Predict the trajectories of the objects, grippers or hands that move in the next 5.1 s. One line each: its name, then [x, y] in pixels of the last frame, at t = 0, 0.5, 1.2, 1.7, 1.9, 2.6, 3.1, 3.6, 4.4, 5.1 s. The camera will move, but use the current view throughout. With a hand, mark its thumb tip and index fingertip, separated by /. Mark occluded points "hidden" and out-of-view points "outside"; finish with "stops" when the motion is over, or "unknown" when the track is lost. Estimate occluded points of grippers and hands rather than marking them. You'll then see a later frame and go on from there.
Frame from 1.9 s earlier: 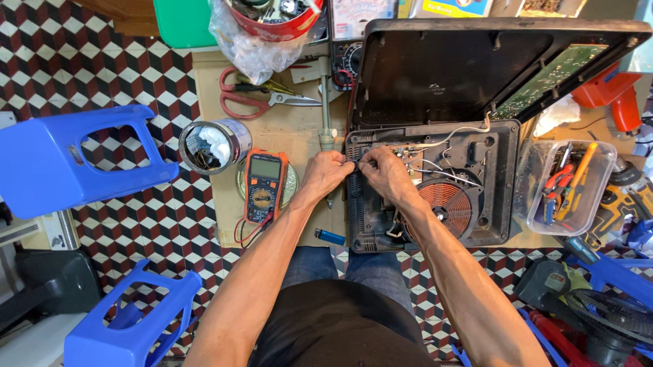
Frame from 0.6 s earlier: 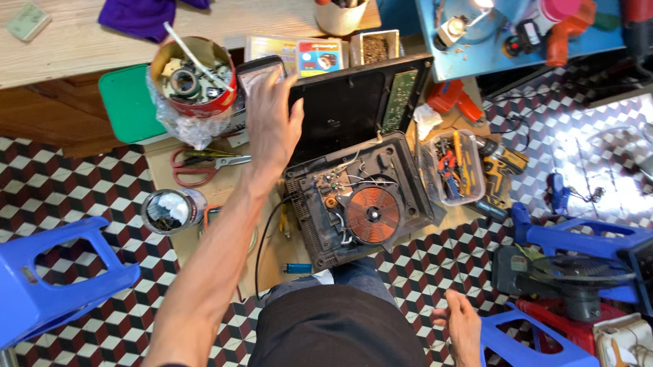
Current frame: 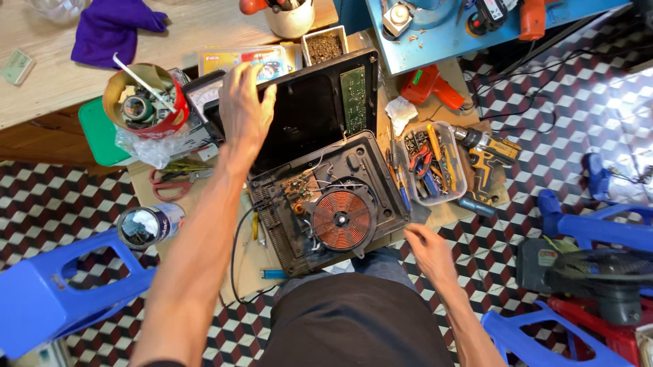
black induction cooker lid with green circuit board: [301, 117] [315, 93] stops
round copper induction coil: [341, 219] [341, 219] [341, 219] [341, 219] [341, 219] [354, 194] [355, 193] [355, 191] [348, 191] [328, 178]
left hand: [273, 87]/[259, 66] [309, 243]/[294, 234] [342, 244]/[326, 238] [367, 179]/[367, 173] [362, 192]/[363, 185] [335, 230]/[330, 228] [324, 231]/[317, 228] [323, 218]/[317, 212] [319, 216]/[314, 212] [311, 207]/[299, 204]
right hand: [408, 235]/[410, 229] [371, 154]/[372, 144] [377, 159]/[376, 153] [386, 157]/[382, 154] [402, 145]/[396, 144] [378, 162]/[384, 169] [381, 177]/[388, 182] [378, 181]/[391, 188] [373, 179]/[378, 185] [343, 155]/[349, 157]

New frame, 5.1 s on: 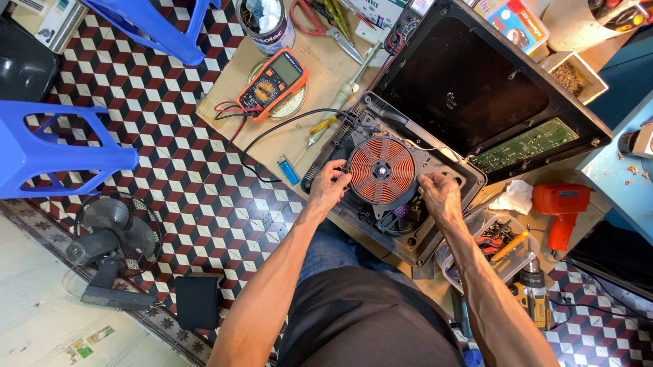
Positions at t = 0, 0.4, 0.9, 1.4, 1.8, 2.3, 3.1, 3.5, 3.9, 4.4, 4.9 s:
round copper induction coil: [382, 170] [379, 171] [382, 178] [381, 180] [382, 180] [379, 176] [378, 180] [378, 182] [378, 180] [377, 179] [371, 184]
left hand: [351, 176]/[346, 161] [348, 176]/[343, 166] [349, 176]/[346, 164] [350, 172]/[347, 160] [350, 180]/[347, 161] [347, 175]/[346, 160] [365, 233]/[356, 215] [368, 231]/[359, 221] [371, 229]/[361, 221] [371, 228]/[361, 221] [405, 239]/[404, 223]
right hand: [423, 175]/[422, 181] [425, 177]/[421, 180] [427, 193]/[425, 193] [419, 199]/[412, 205] [417, 197]/[412, 204] [415, 192]/[411, 195] [416, 201]/[411, 207] [415, 205]/[410, 209] [413, 208]/[407, 214] [412, 205]/[406, 213] [433, 223]/[403, 223]

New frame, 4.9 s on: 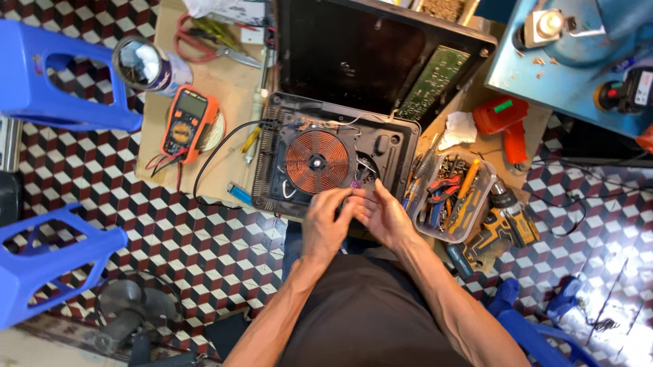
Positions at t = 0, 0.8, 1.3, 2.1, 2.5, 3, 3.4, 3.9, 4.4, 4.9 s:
yellow and black cordless drill: [504, 224] [504, 224] [504, 224] [504, 224] [504, 224] [505, 239] [511, 239] [553, 324] [389, 289] [376, 276]
left hand: [350, 205]/[344, 191] [394, 206]/[388, 201] [340, 184]/[341, 184] [347, 189]/[355, 187] [391, 219]/[399, 215] [402, 200]/[404, 200] [383, 194]/[388, 194] [349, 181]/[354, 187] [316, 146]/[323, 153] [328, 142]/[335, 149]
right hand: [379, 178]/[353, 190] [407, 172]/[370, 176] [394, 177]/[388, 163] [387, 175]/[389, 167] [406, 215]/[402, 214] [490, 250]/[490, 250] [490, 244]/[498, 243] [516, 317]/[530, 306] [357, 288]/[378, 266] [343, 270]/[363, 251]

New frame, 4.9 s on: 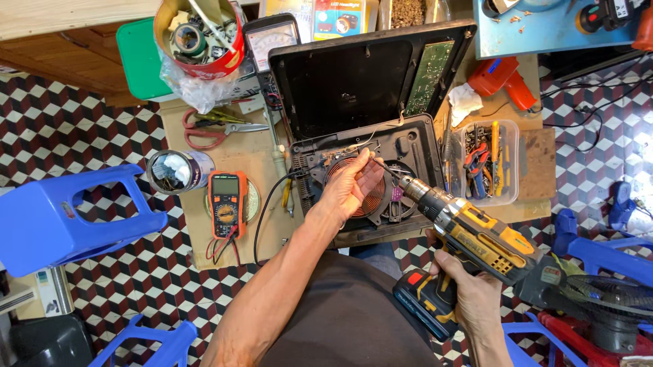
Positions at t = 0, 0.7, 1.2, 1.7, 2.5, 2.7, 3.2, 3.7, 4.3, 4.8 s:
yellow and black cordless drill: [469, 245] [450, 238] [433, 207] [438, 180] [427, 147] [418, 150] [439, 207] [416, 238] [408, 228] [367, 224]
left hand: [363, 153]/[370, 157] [378, 166]/[383, 169] [378, 161]/[384, 159] [381, 156]/[386, 156] [329, 176]/[337, 172] [329, 180]/[342, 185] [332, 178]/[338, 170] [319, 170]/[327, 172] stops
right hand: [439, 252]/[447, 229] [433, 262]/[441, 238] [419, 232]/[428, 218] [432, 207]/[438, 197] [419, 170]/[423, 161] [418, 175]/[426, 168] [422, 235]/[429, 207] [395, 263]/[395, 248] [389, 254]/[392, 237] [373, 248]/[370, 194]

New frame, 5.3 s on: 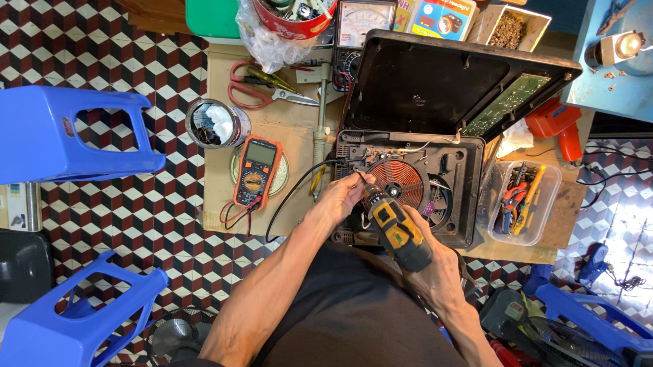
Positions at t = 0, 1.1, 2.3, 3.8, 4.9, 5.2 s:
yellow and black cordless drill: [398, 232] [392, 176] [414, 172] [532, 297] [497, 290] [490, 282]
left hand: [357, 171]/[364, 171] [355, 172]/[353, 163] [355, 222]/[358, 219] [419, 244]/[427, 245] [418, 231]/[425, 228] [416, 230]/[422, 227]
right hand: [394, 252]/[410, 205] [393, 202]/[401, 187] [433, 184]/[399, 158] [521, 320]/[516, 299] [536, 282]/[494, 270] [497, 307]/[489, 267]

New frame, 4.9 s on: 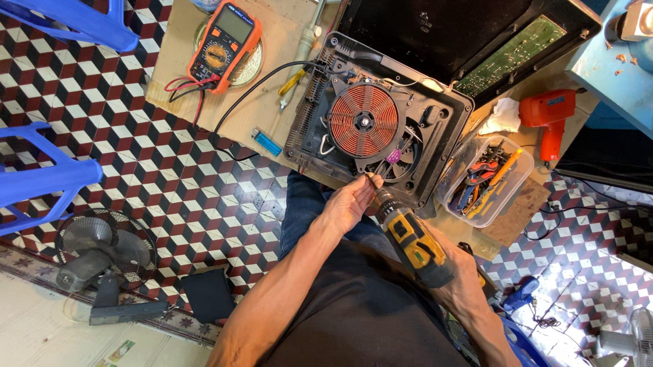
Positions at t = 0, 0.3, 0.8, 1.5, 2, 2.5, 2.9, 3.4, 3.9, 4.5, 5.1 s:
yellow and black cordless drill: [414, 243] [411, 234] [398, 201] [413, 189] [413, 182] [407, 179] [404, 189] [403, 196] [484, 130] [479, 125] [476, 123]
right hand: [453, 237]/[420, 227] [408, 259]/[415, 219] [390, 235]/[404, 185] [407, 213]/[416, 196] [414, 203]/[416, 192] [399, 204]/[407, 156] [413, 213]/[405, 153] [421, 217]/[401, 157] [462, 152]/[474, 130] [458, 147]/[470, 129] [461, 147]/[472, 120]

